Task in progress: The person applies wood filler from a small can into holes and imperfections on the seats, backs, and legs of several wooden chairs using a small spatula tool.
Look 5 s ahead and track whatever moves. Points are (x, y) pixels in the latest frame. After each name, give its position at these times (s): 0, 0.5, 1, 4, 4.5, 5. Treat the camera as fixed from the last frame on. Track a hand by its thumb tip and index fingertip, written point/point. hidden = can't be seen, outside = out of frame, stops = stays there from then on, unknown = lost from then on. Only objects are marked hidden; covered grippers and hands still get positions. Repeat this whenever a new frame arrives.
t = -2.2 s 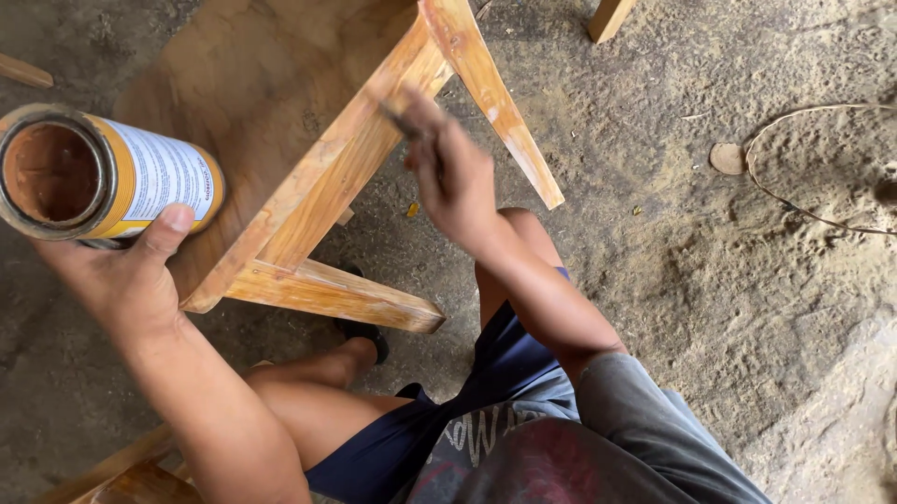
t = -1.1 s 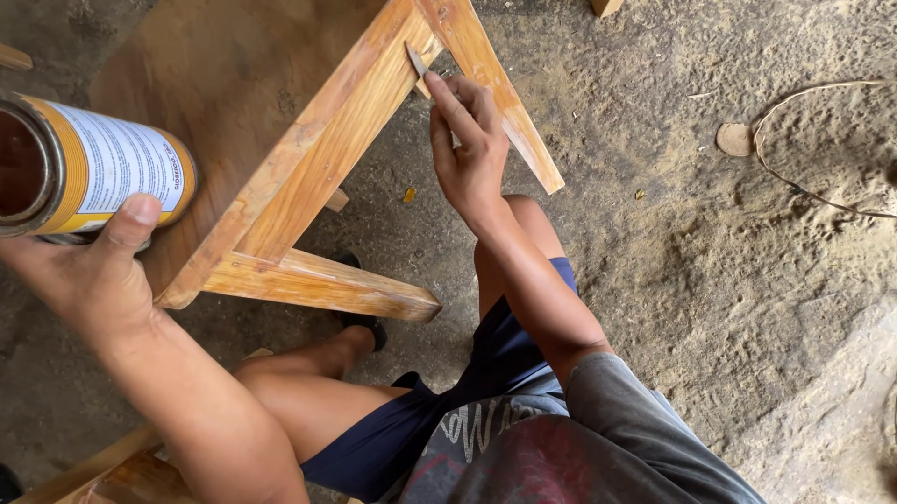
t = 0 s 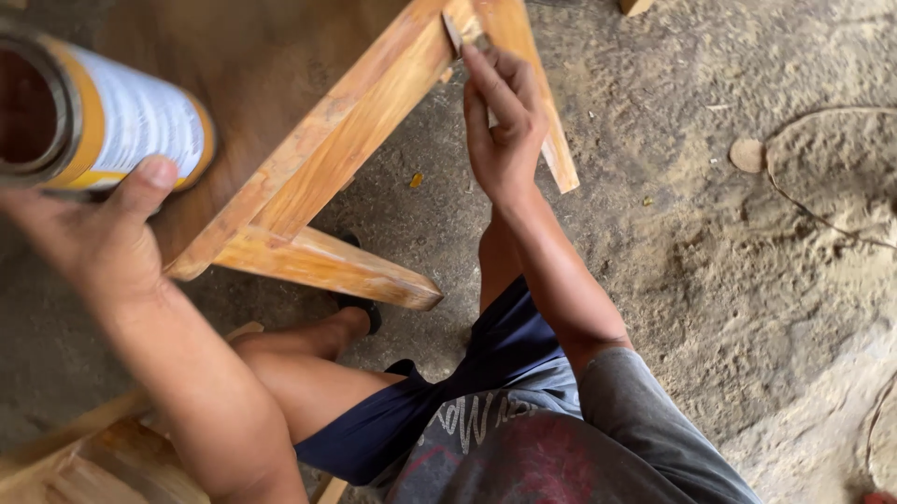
yellow can of wood filler: (98, 115) (129, 144) hidden hidden hidden (134, 152)
small black-handled spatula: (462, 50) (406, 160) (393, 165) (300, 226) (295, 210) (350, 194)
wooden chair: (280, 77) (287, 107) hidden hidden hidden (260, 113)
right hand: (469, 90)/(461, 64) (416, 182)/(402, 164) (398, 177)/(382, 165) (322, 232)/(286, 231) (311, 213)/(276, 219) (370, 205)/(348, 193)

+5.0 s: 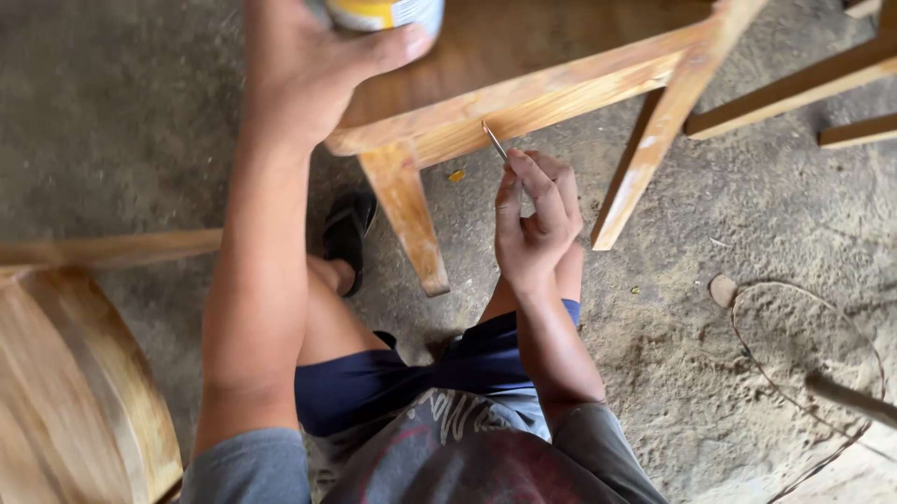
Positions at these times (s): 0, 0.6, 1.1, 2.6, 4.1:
yellow can of wood filler: (385, 14) outside outside outside (347, 0)
small black-handled spatula: (507, 158) (528, 148) (514, 142) (668, 80) (706, 101)
wooden chair: (519, 49) (489, 31) (481, 18) (448, 14) (442, 25)
left hand: (417, 43)/outside (392, 47)/outside (386, 51)/outside (369, 53)/outside (384, 83)/outside
right hand: (512, 176)/(515, 157) (518, 166)/(528, 146) (511, 163)/(515, 138) (644, 117)/(670, 84) (682, 112)/(704, 86)

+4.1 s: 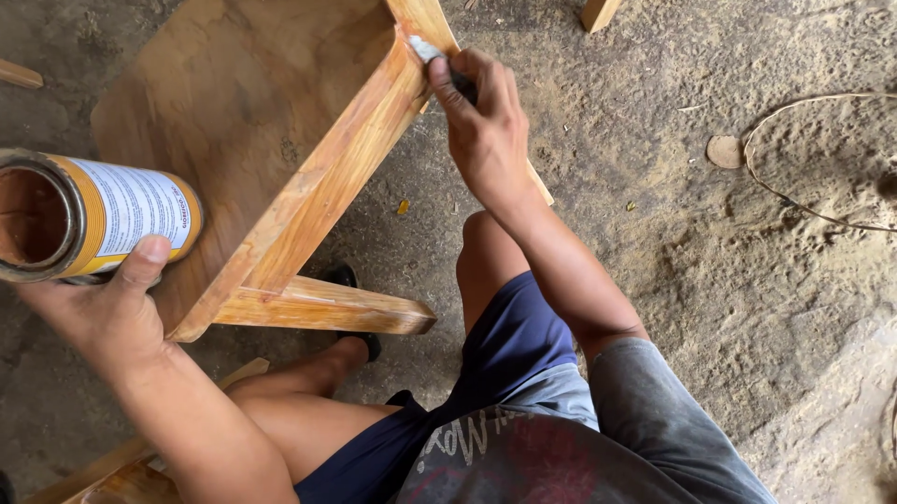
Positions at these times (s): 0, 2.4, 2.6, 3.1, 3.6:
yellow can of wood filler: (91, 217) (152, 216) (168, 194) (222, 227) (312, 203)
small black-handled spatula: (446, 67) hidden (616, 103) (604, 56) (639, 83)
wooden chair: (266, 126) (360, 225) (351, 204) (305, 179) (344, 160)
left hand: (164, 249)/(28, 213) (189, 241)/(110, 223) (233, 230)/(132, 187) (278, 253)/(175, 226) (361, 224)/(262, 194)
right hand: (440, 87)/(426, 61) (584, 90)/(589, 113) (568, 90)/(582, 100) (558, 37)/(571, 45) (602, 70)/(624, 64)

